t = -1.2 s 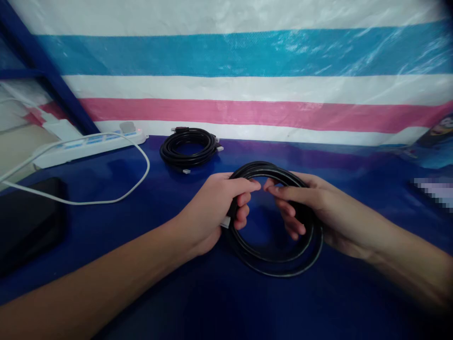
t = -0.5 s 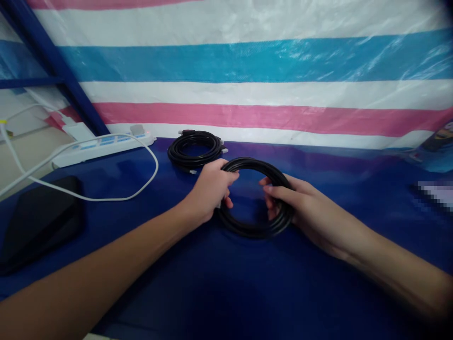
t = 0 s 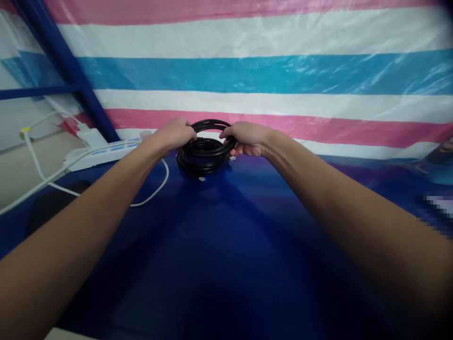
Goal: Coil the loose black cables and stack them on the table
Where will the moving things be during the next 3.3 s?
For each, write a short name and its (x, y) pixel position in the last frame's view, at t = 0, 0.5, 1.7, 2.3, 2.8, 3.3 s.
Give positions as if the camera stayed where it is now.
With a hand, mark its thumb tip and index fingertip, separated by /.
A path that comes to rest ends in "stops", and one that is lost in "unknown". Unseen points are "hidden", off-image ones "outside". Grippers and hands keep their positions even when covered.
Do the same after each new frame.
coiled black cable: (208, 138) (202, 148) (201, 147) (208, 152) (210, 155) (210, 155)
left hand: (197, 140)/(197, 139) (193, 152)/(187, 148) (200, 146)/(195, 140) (226, 138)/(220, 132) (242, 152)/(222, 133) unknown
right hand: (221, 136)/(221, 143) (208, 144)/(215, 140) (255, 183)/(254, 185) stops

